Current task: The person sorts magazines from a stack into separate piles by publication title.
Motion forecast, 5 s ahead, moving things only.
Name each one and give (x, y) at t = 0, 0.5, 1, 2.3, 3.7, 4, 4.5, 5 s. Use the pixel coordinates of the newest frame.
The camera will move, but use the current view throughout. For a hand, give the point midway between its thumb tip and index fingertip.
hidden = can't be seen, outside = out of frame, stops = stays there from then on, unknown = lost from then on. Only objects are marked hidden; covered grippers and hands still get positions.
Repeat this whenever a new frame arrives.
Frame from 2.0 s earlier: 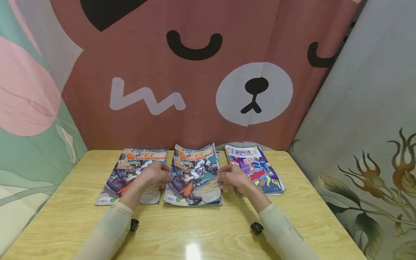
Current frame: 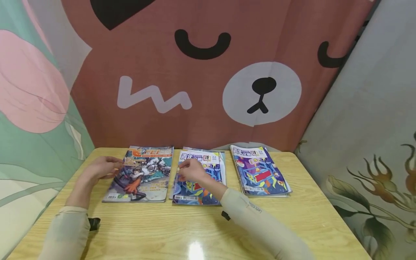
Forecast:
purple illustrated magazine: (198, 178) (198, 178) (199, 177) (203, 172) (259, 167) (262, 169) (263, 174) (263, 174)
left hand: (124, 164) (160, 168) (173, 175) (183, 171) (240, 169) (242, 171) (232, 162) (199, 162)
right hand: (180, 171) (205, 168) (221, 181) (224, 181) (278, 165) (281, 165) (271, 158) (238, 164)

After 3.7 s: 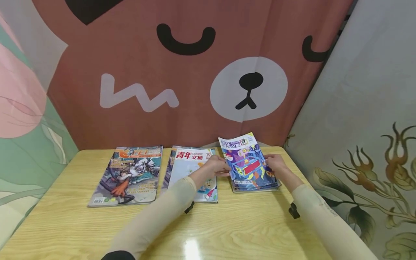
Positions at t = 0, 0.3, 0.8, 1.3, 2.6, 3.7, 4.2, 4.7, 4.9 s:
white magazine with red title: (192, 172) (192, 172) (192, 172) (192, 172) (194, 174) (192, 164) (210, 154) (240, 153) (246, 156)
left hand: (230, 166) (232, 168) (222, 159) (189, 161) (176, 170) (172, 163) (189, 155) (219, 155) (226, 157)
right hand: (268, 160) (271, 160) (261, 154) (228, 162) (217, 177) (216, 164) (234, 151) (260, 147) (265, 151)

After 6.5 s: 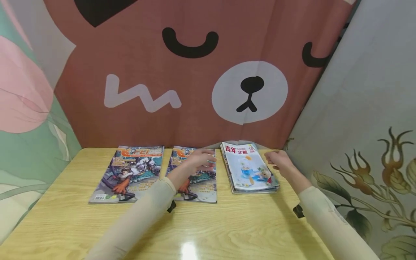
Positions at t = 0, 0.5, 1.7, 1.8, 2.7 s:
comic-cover magazine with orange title: (192, 174) (192, 174) (189, 174) (188, 172) (152, 159)
left hand: (216, 156) (184, 154) (170, 166) (170, 166) (136, 154)
right hand: (266, 156) (229, 157) (218, 173) (217, 175) (188, 163)

